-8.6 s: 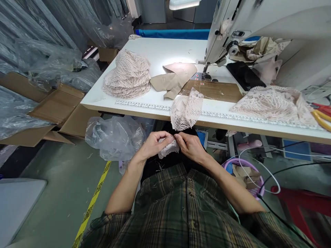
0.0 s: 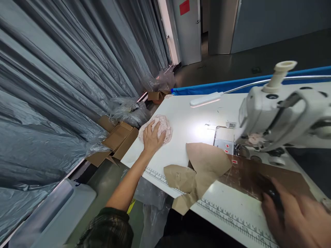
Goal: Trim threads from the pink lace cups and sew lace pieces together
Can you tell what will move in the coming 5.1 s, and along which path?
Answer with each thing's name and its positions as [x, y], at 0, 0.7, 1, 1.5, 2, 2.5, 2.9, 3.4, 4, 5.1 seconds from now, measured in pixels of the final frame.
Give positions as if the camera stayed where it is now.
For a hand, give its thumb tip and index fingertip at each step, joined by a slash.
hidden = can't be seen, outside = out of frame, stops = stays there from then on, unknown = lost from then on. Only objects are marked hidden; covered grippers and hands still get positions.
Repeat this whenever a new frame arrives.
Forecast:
blue thread snips: hidden [256, 183] [257, 184] [258, 187] [259, 193] [259, 199] outside [298, 169] [276, 167] [276, 167]
beige fabric scrap: [197, 174] [197, 174] [197, 174] [197, 174] [197, 174] [197, 160] [193, 137] [193, 128] [194, 124] [194, 124]
left hand: [163, 133]/[159, 122] [159, 130]/[154, 122] [158, 133]/[153, 121] [154, 136]/[150, 123] [156, 143]/[154, 127] [205, 190]/[222, 169] [211, 150]/[208, 133] [208, 133]/[207, 128] [253, 181]/[256, 184] [219, 172]/[208, 169]

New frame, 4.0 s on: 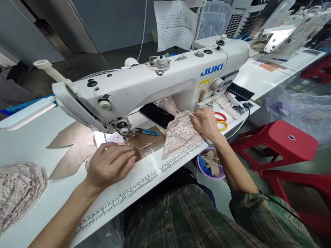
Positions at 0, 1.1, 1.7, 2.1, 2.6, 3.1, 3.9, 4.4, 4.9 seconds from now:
bunch of pink lace pieces: hidden [87, 207] [78, 208] [69, 211] [69, 210] [73, 204] [79, 203] [82, 203] [76, 205]
bunch of pink lace pieces: [181, 134] [148, 162] [146, 164] [144, 166] [143, 169] stops
scalloped pink lace piece: hidden hidden hidden hidden [145, 152] [148, 152] [155, 146] [169, 138] [171, 141]
left hand: [131, 155]/[131, 156] [86, 180]/[88, 183] [67, 201]/[76, 193] [50, 203]/[49, 208] [62, 196]/[67, 190] [72, 186]/[73, 187] [85, 175]/[86, 175] [83, 179]/[83, 177] [68, 179]/[72, 173]
right hand: [193, 118]/[192, 119] [134, 141]/[138, 143] [148, 150]/[150, 143] [151, 149]/[150, 144] [155, 146]/[160, 145] [155, 141]/[161, 144] [170, 132]/[165, 125] [181, 124]/[178, 121] [183, 127]/[180, 122]

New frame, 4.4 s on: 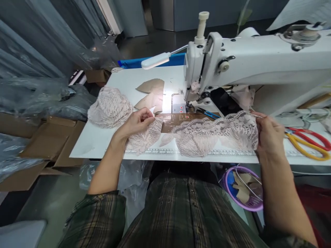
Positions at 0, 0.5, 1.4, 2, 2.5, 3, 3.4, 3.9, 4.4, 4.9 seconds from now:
bunch of pink lace pieces: [145, 136] [143, 135] [133, 126] stops
scalloped pink lace piece: [228, 129] [228, 132] [214, 128] [207, 127] [206, 128] [207, 128] [207, 127] [206, 128] [208, 127] [201, 129]
left hand: [155, 121]/[153, 120] [151, 115]/[150, 113] [197, 114]/[192, 102] [180, 106]/[181, 108] [178, 103]/[179, 107] [176, 103]/[176, 105] [176, 104]/[179, 103] [173, 96]/[173, 97] [172, 94]/[173, 95] [159, 105]/[159, 110]
right hand: [256, 121]/[253, 116] [255, 125]/[253, 118] [224, 121]/[216, 117] [214, 116]/[205, 116] [210, 117]/[208, 119] [215, 115]/[212, 115] [216, 113]/[213, 115] [214, 125]/[213, 128] [212, 119]/[216, 128] [203, 126]/[198, 120]

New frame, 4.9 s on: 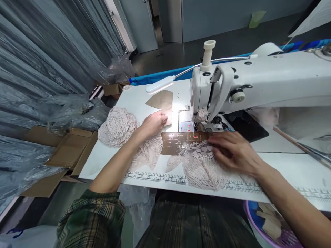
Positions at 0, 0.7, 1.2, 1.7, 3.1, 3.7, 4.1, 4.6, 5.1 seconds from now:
beige fabric scrap: [161, 106] [173, 112] [173, 112] [174, 112] [180, 109] stops
bunch of pink lace pieces: [146, 153] [146, 153] [146, 153] [146, 153] [146, 153] [146, 153] [146, 153] [139, 152] [145, 133]
scalloped pink lace piece: [212, 153] [224, 152] stops
left hand: [166, 123]/[165, 128] [189, 126]/[188, 128] [186, 124]/[190, 122] [185, 122]/[186, 123] [186, 123]/[187, 125] [185, 120]/[188, 121] [181, 110]/[185, 107] [164, 158]/[169, 143] [170, 137]/[172, 127]
right hand: [215, 150]/[209, 142] [196, 147]/[187, 142] [194, 148]/[186, 141] [194, 148]/[186, 140] [198, 143]/[193, 136] [198, 143]/[192, 135] [202, 139]/[197, 132] [212, 133]/[211, 139] [274, 134]/[259, 135]

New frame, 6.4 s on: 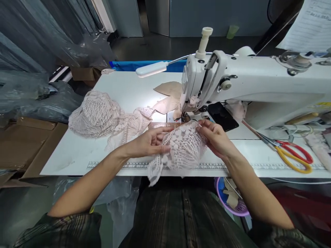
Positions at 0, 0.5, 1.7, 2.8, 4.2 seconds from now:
bunch of pink lace pieces: [184, 148] [185, 147] [247, 139] stops
scalloped pink lace piece: [178, 140] [183, 138] [191, 140] [165, 135] [171, 139]
left hand: [173, 150]/[176, 128] [163, 137]/[165, 125] [180, 130]/[181, 130] [178, 113]/[178, 115] [164, 148]/[166, 144]
right hand: [195, 128]/[197, 127] [202, 134]/[201, 128] [196, 121]/[199, 126] [180, 143]/[174, 147] [194, 130]/[188, 130]

